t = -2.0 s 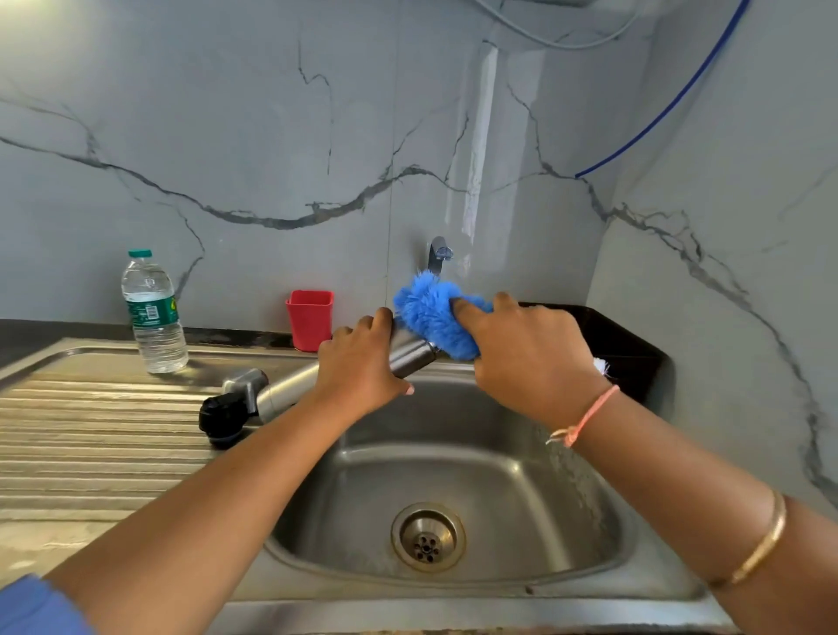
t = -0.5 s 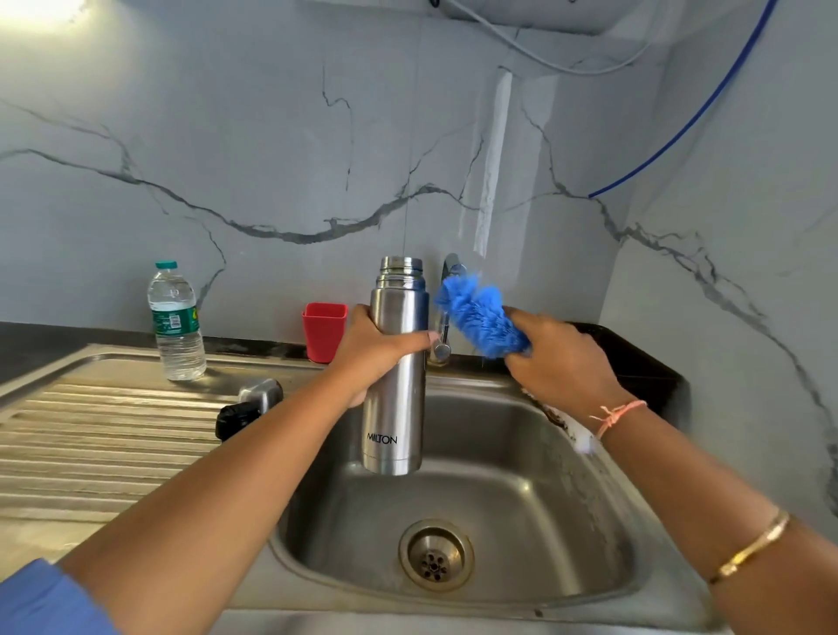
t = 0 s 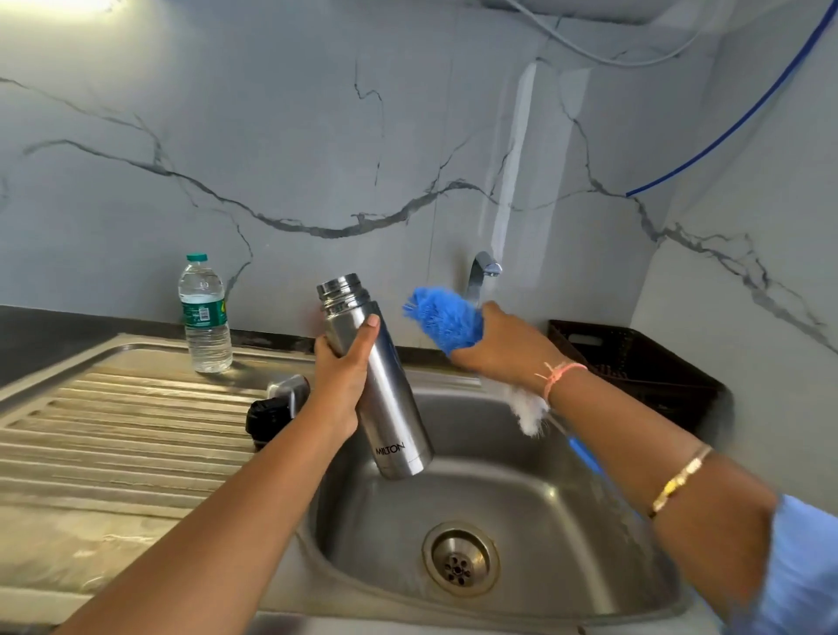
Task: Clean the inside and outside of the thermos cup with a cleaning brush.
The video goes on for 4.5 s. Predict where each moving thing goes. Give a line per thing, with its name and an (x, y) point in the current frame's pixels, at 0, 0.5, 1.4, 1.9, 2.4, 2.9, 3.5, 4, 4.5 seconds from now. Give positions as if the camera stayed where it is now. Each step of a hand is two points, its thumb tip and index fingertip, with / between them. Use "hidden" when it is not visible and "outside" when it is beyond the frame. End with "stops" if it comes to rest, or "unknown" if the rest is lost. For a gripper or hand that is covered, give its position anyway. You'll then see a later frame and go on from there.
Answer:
stainless steel thermos: (376, 380) (353, 361) (346, 351) (374, 377) (344, 384) (370, 386) (395, 386) (407, 383) (390, 388)
blue and white bottle brush: (526, 403) (445, 257) (427, 255) (446, 328) (425, 439) (433, 490) (467, 498) (462, 496) (462, 509)
left hand: (376, 315)/(354, 330) (340, 309)/(322, 324) (337, 312)/(317, 321) (348, 331)/(326, 341) (317, 315)/(322, 345) (374, 336)/(388, 342) (386, 333)/(397, 344) (397, 328)/(390, 332) (378, 316)/(367, 326)
right hand: (445, 352)/(467, 326) (385, 267)/(379, 254) (377, 268)/(380, 267) (382, 299)/(382, 276) (365, 372)/(364, 359) (396, 394)/(399, 365) (438, 406)/(437, 396) (443, 406)/(442, 405) (444, 440)/(436, 440)

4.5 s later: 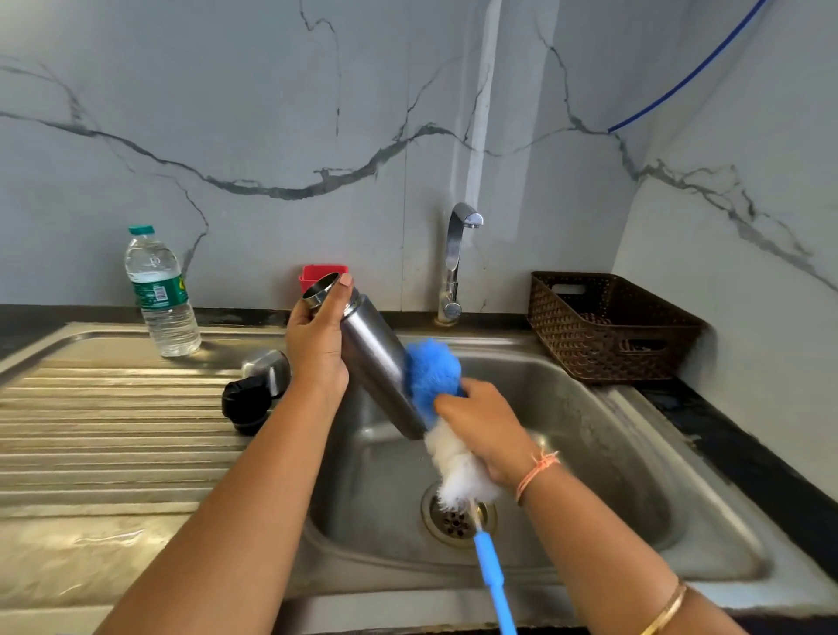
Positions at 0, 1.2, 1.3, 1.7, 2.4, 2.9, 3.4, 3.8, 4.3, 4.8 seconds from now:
stainless steel thermos: (373, 356) (371, 359) (353, 350) (370, 363) (379, 391) (372, 388) (369, 381) (367, 378) (373, 382) (371, 385)
blue and white bottle brush: (460, 471) (456, 462) (410, 466) (449, 454) (435, 401) (450, 406) (463, 419) (488, 462) (496, 466) (491, 454)
left hand: (354, 280)/(343, 292) (339, 299)/(315, 308) (349, 304)/(320, 321) (340, 306)/(316, 321) (363, 306)/(359, 305) (366, 298)/(338, 311) (359, 304)/(342, 310) (346, 296)/(334, 304) (357, 300)/(351, 304) (336, 299)/(333, 310)
right hand: (436, 404)/(427, 405) (436, 394)/(434, 395) (395, 374)/(391, 366) (424, 391)/(423, 391) (399, 347)/(392, 338) (411, 364)/(407, 364) (424, 380)/(422, 388) (453, 436)/(454, 445) (456, 439)/(459, 451) (450, 423)/(454, 437)

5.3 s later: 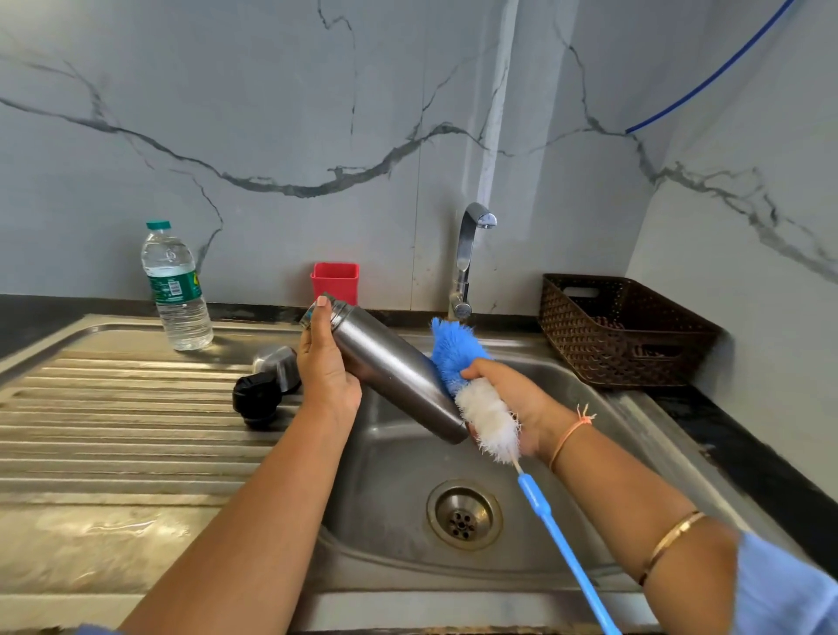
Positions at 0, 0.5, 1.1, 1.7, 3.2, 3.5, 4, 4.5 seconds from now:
stainless steel thermos: (390, 371) (401, 349) (389, 357) (387, 354) (376, 357) (384, 359) (389, 368) (395, 361)
blue and white bottle brush: (491, 423) (495, 400) (509, 440) (492, 418) (446, 443) (500, 445) (500, 456) (495, 435)
left hand: (332, 299)/(336, 308) (358, 307)/(357, 335) (350, 306)/(328, 319) (348, 300)/(329, 306) (360, 306)/(345, 315) (351, 302)/(334, 312) (370, 298)/(354, 300) (370, 291)/(360, 286)
right hand: (458, 380)/(464, 396) (459, 346)/(455, 325) (474, 389)/(479, 389) (476, 384)/(474, 388) (413, 374)/(415, 333) (467, 400)/(464, 383) (470, 424)/(464, 427) (464, 394)/(456, 390)

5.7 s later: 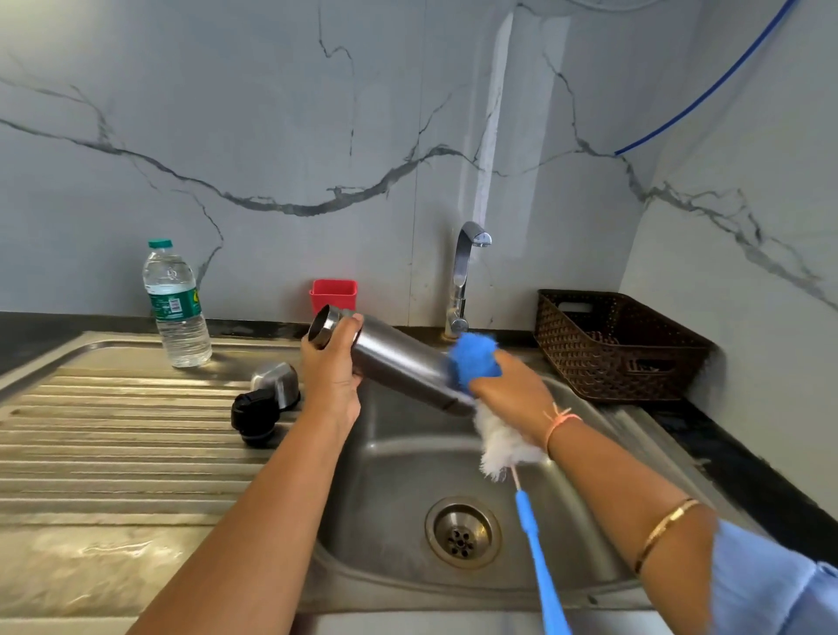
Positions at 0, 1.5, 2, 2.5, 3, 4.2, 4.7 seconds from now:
stainless steel thermos: (397, 363) (400, 366) (391, 373) (357, 363) (348, 372) (345, 361) (365, 349)
blue and white bottle brush: (504, 440) (507, 437) (473, 405) (513, 415) (452, 261) (417, 266) (467, 313)
left hand: (364, 318)/(341, 317) (356, 315)/(352, 332) (375, 312)/(347, 306) (318, 305)/(296, 322) (329, 310)/(303, 325) (328, 304)/(301, 319) (317, 290)/(304, 314)
right hand: (470, 385)/(471, 371) (472, 385)/(475, 359) (423, 360)/(414, 348) (456, 396)/(470, 352) (390, 258)/(380, 227) (357, 253)/(358, 250) (416, 296)/(424, 285)

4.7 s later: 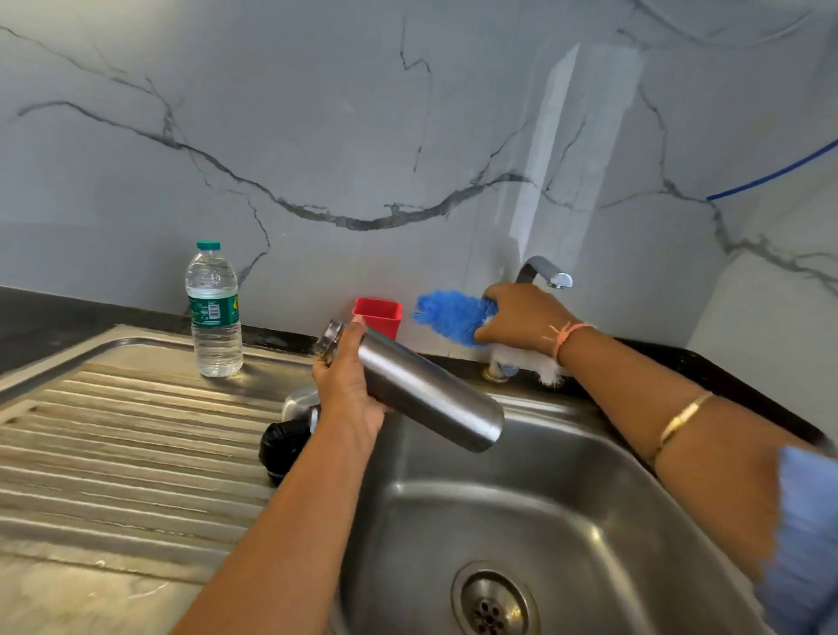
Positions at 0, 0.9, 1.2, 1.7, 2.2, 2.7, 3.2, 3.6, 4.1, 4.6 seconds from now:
stainless steel thermos: (414, 388) (445, 360) (413, 298) (454, 294) (444, 274) (444, 278) (446, 286) (448, 294) (457, 306) (448, 317)
blue and white bottle brush: (534, 361) (571, 473) (596, 526) (573, 520) (551, 580) (569, 539) (552, 552) (551, 548) (553, 546) (538, 589)
left hand: (371, 318)/(349, 339) (485, 339)/(417, 328) (433, 256)/(394, 289) (468, 240)/(446, 273) (462, 235)/(427, 269) (464, 237)/(422, 271) (466, 247)/(432, 282) (469, 256)/(435, 289) (477, 270)/(434, 297) (470, 281)/(426, 306)
right hand: (477, 335)/(486, 323) (544, 388)/(547, 377) (563, 445)/(555, 431) (575, 422)/(577, 397) (553, 455)/(557, 432) (574, 427)/(581, 402) (569, 429)/(578, 408) (570, 429)/(584, 412) (564, 441)/(578, 426) (544, 472)/(558, 457)

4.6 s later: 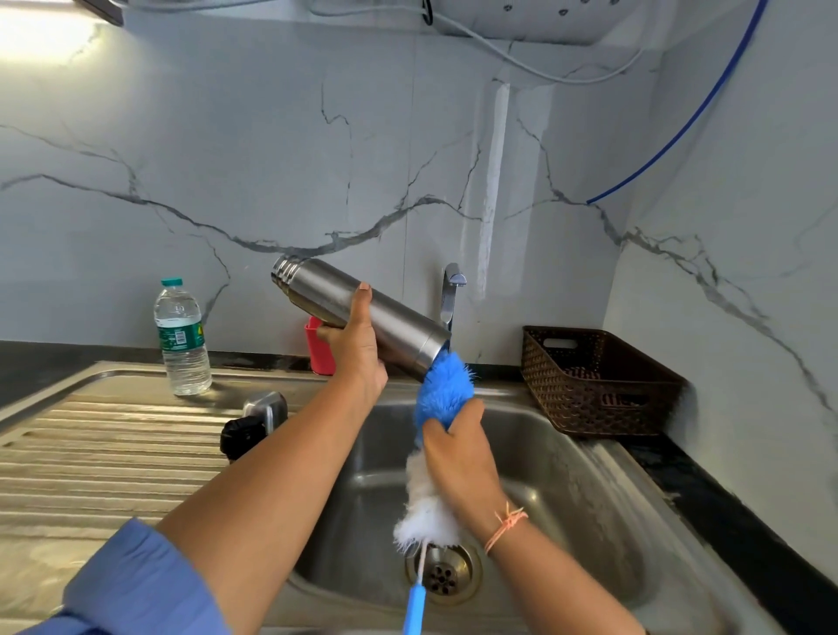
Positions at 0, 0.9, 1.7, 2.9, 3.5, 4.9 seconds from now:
stainless steel thermos: (363, 317) (373, 399) (341, 349) (362, 362) (333, 391) (106, 381)
blue and white bottle brush: (426, 507) (540, 479) (542, 489) (524, 483) (511, 484) (423, 470)
left hand: (372, 285)/(348, 310) (404, 409)/(368, 353) (340, 357)/(378, 343) (345, 374)/(386, 369) (332, 406)/(365, 384) (95, 351)/(125, 417)
right hand: (429, 421)/(442, 410) (515, 413)/(534, 399) (518, 419)/(539, 403) (501, 415)/(519, 402) (489, 416)/(505, 406) (398, 411)/(417, 397)

